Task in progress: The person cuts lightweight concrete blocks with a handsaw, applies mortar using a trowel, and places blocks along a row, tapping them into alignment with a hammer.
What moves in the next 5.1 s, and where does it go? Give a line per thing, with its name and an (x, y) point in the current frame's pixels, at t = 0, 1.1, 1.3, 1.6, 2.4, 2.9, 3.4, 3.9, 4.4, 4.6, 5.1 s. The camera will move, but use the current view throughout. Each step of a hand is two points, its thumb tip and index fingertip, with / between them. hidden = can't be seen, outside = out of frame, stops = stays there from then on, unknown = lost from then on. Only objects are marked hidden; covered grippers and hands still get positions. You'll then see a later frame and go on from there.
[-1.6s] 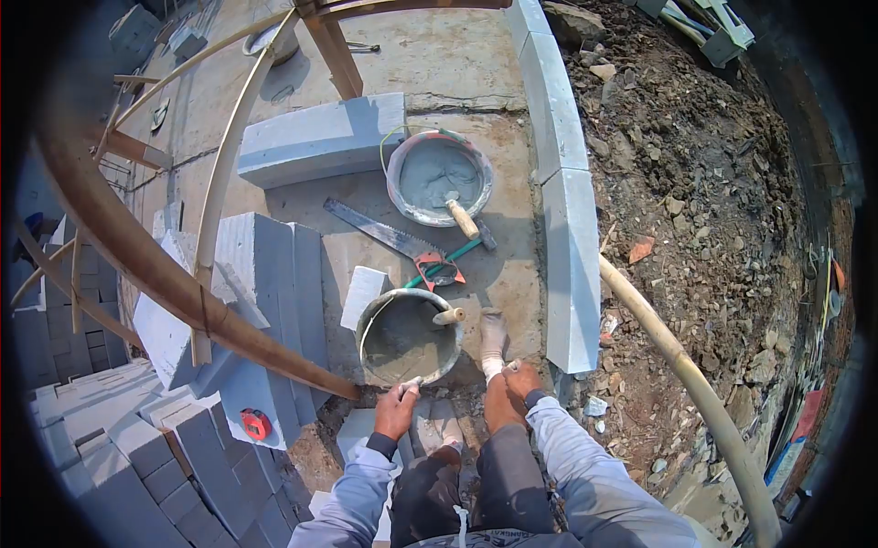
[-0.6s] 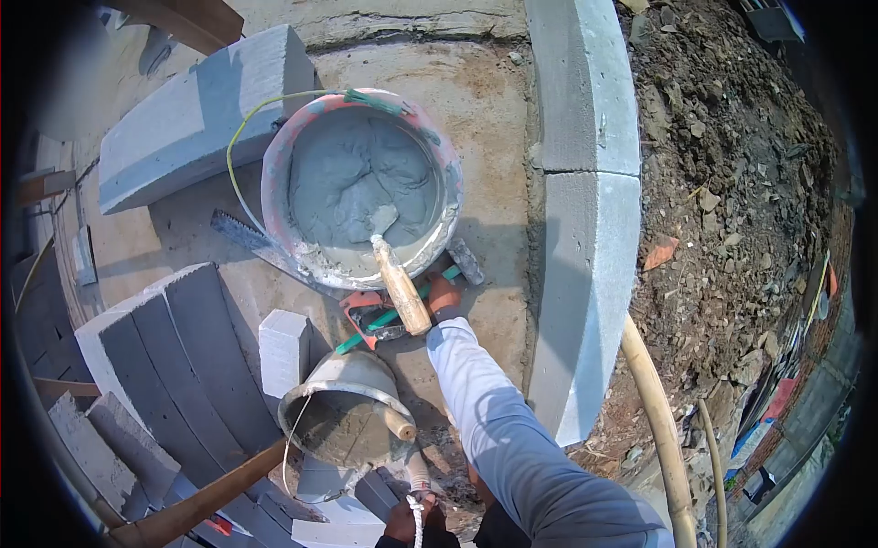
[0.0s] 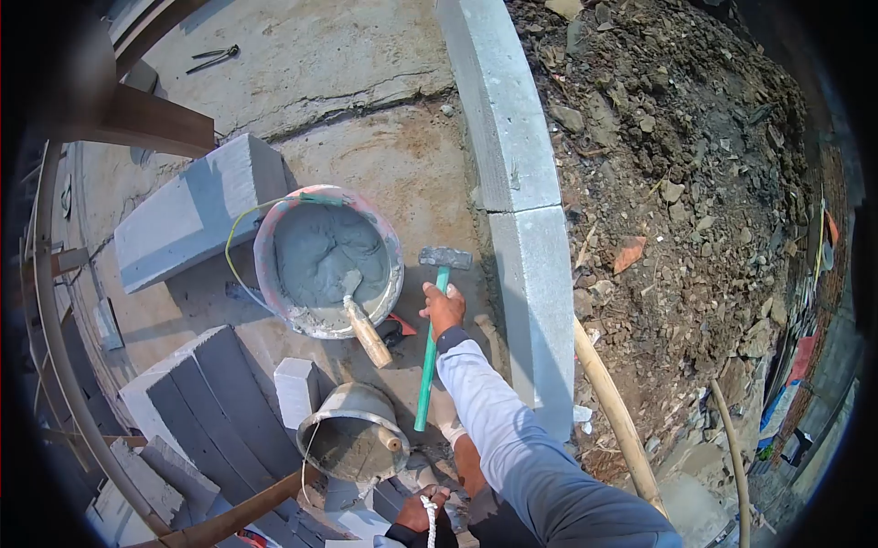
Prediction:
hammer with green handle: (436, 312) (623, 274) (675, 157) outside outside outside outside outside outside outside outside
left hand: (441, 492)/(441, 495) (498, 91)/(475, 120) (477, 15)/(453, 43) outside (465, 5)/(438, 1) (459, 2)/(441, 4) outside/(446, 15) outside (451, 10)/(442, 12) (447, 17)/(443, 14) (452, 4)/(444, 11)
right hand: (426, 284)/(430, 290) (625, 289)/(632, 301) (686, 164)/(686, 161) (732, 0)/(725, 2) outside outside outside outside/(555, 7) outside outside outside

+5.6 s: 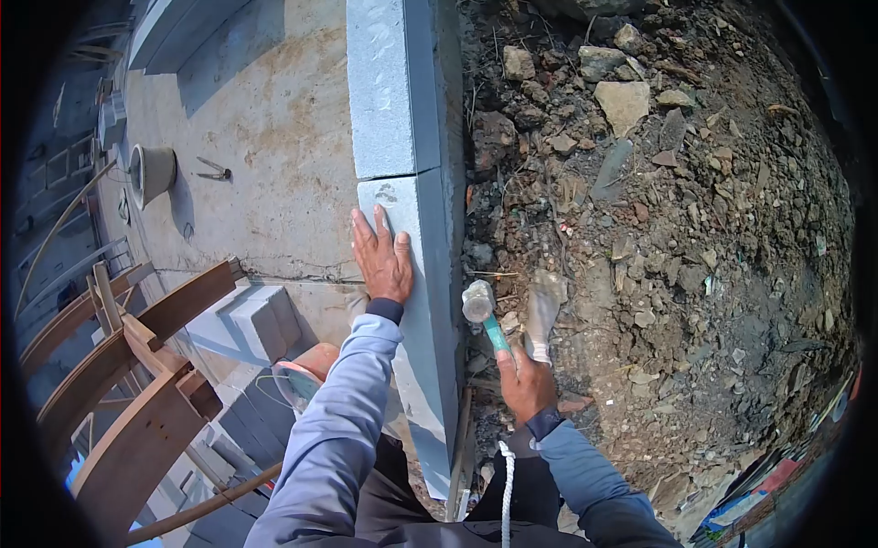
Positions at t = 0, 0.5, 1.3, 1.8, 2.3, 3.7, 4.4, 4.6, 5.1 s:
hammer with green handle: (492, 329) hidden outside outside outside outside outside outside (281, 520)
left hand: (403, 235)/(376, 209) (376, 306)/(360, 290) (397, 459)/(398, 442) (470, 541)/(474, 527) (512, 535)/(520, 526) outside outside/(422, 547) outside/(430, 536) (418, 531)/(423, 525)
right hand: (501, 354)/(509, 358) (616, 357)/(616, 361) (678, 428)/(688, 419) (581, 468)/(606, 442) (486, 529)/(497, 514) (444, 473)/(448, 450) outside outside (293, 466)/(297, 464)

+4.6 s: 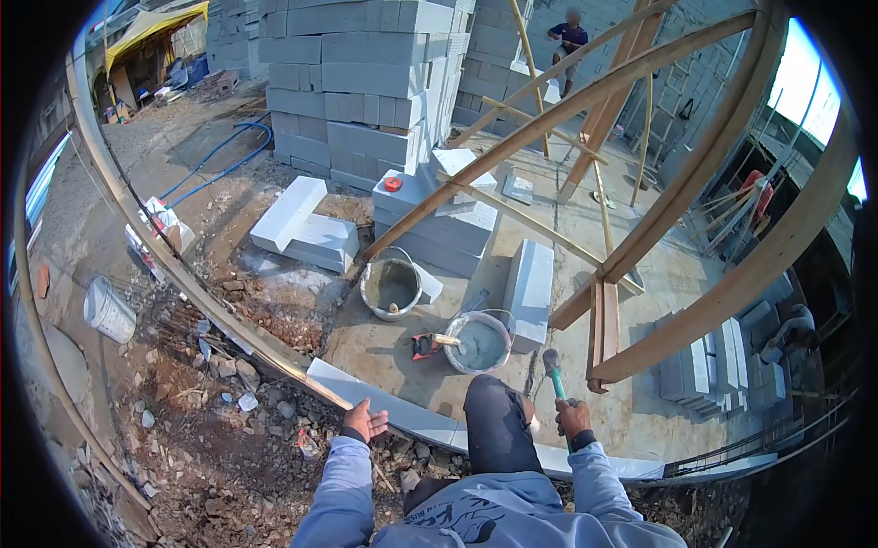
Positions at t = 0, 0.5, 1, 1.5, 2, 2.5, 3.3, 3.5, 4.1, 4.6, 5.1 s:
hammer with green handle: (557, 382) (493, 319) (498, 296) (455, 253) (437, 202) (486, 219) (492, 248) stops
dark mortar bucket with wire handle: (391, 288) (391, 288) (391, 288) (391, 288) (391, 288) (391, 288) (392, 284) (393, 287) (415, 257) (445, 264) (482, 295)
left hand: (364, 398)/(371, 405) (377, 395)/(383, 403) (386, 306)/(389, 314) (349, 292)/(355, 299) (344, 185)/(341, 193) (394, 217)/(389, 218) (394, 268)/(390, 265) (399, 273)/(391, 268) (427, 237)/(414, 238) (464, 245)/(456, 248) (495, 260)/(492, 262)
right hand: (557, 400)/(557, 410) (504, 353)/(508, 362) (514, 327)/(521, 332) (471, 290)/(478, 296) (432, 282)/(436, 292) (424, 292)/(421, 296) (430, 294)/(432, 301) (420, 305)/(420, 315) (390, 326)/(385, 337) (442, 279)/(449, 285) (476, 265)/(478, 270)

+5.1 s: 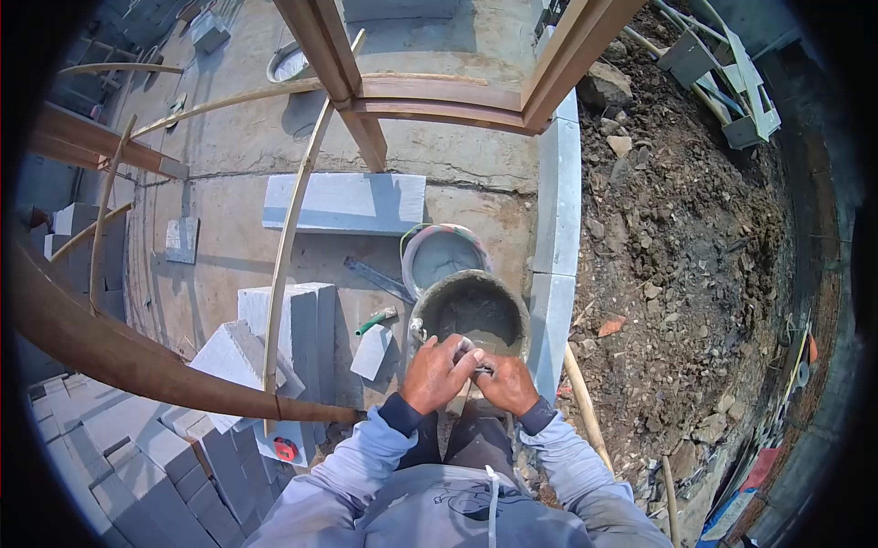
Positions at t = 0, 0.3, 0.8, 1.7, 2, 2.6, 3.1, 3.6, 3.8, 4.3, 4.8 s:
dark mortar bucket with wire handle: (469, 323) (503, 304) (512, 218) (475, 149) (474, 149) (476, 142) stops
left hand: (477, 355)/(465, 350) (376, 282)/(374, 290) (380, 300)/(384, 308) (422, 328)/(425, 338) (431, 330)/(430, 337) (387, 306)/(387, 314) (547, 372)/(537, 373) (528, 481)/(519, 468) (505, 467)/(501, 454) (495, 529)/(494, 520) (417, 530)/(433, 519)
right hand: (475, 371)/(475, 362) (522, 313)/(522, 319) (537, 200)/(529, 205) (488, 134)/(496, 124) (486, 132)/(493, 121) (484, 371)/(488, 373) (526, 471)/(524, 470) (422, 506)/(419, 506) (389, 490)/(386, 487) (354, 484)/(354, 478) (311, 505)/(300, 492)

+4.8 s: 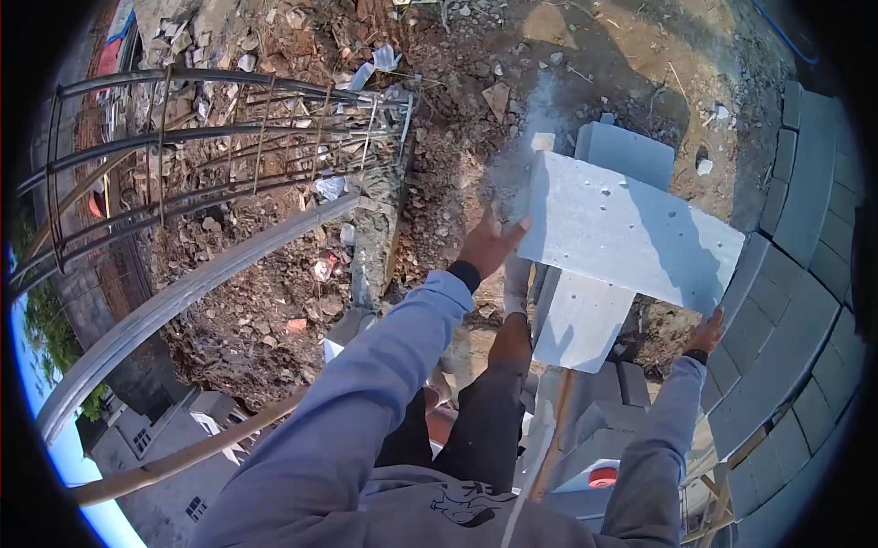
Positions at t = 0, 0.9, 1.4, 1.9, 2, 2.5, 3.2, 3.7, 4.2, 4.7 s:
white lightweight concrete block: (628, 233) (612, 292) (594, 285) (591, 289) (556, 298) (355, 297) (351, 285) (344, 282) (343, 275) (342, 272)
left hand: (524, 226)/(488, 204) (509, 251)/(524, 265) (498, 272)/(473, 253) (493, 320)/(485, 269) (462, 342)/(445, 291) (346, 369)/(306, 341) (352, 348)/(318, 333) (349, 341)/(316, 330) stops
right hand: (716, 306)/(717, 313) (738, 280)/(728, 306) (648, 332)/(652, 269) (639, 326)/(625, 263) (610, 332)/(582, 269) (370, 295)/(318, 281) (357, 272)/(317, 275) (353, 264)/(313, 270) (351, 257)/(314, 266) (347, 258)/(314, 265)

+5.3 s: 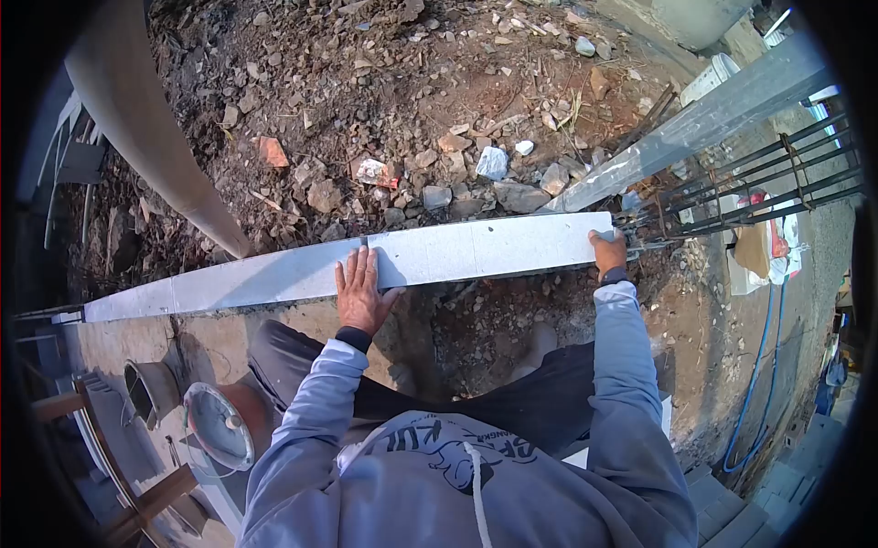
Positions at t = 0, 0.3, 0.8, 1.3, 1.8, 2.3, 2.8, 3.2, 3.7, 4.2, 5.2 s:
white lightweight concrete block: (488, 248) (490, 248) (490, 247) (488, 248) (489, 248) (491, 247) (491, 247) (489, 248) (486, 252) (481, 257) (416, 379)
left hand: (397, 291)/(372, 250) (389, 291)/(373, 256) (389, 295)/(373, 262) (387, 291)/(372, 259) (387, 292)/(372, 259) (388, 292)/(373, 259) (388, 293)/(372, 260) (391, 296)/(372, 260) (404, 293)/(392, 243) (411, 297)/(407, 241) (367, 423)/(339, 373)
right hand: (591, 233)/(607, 229) (591, 232)/(606, 227) (591, 232)/(613, 227) (590, 231)/(615, 228) (590, 232)/(616, 229) (591, 231)/(617, 228) (590, 231)/(616, 227) (590, 231)/(612, 228) (527, 281)/(528, 219) (535, 280)/(524, 222) (490, 385)/(412, 334)

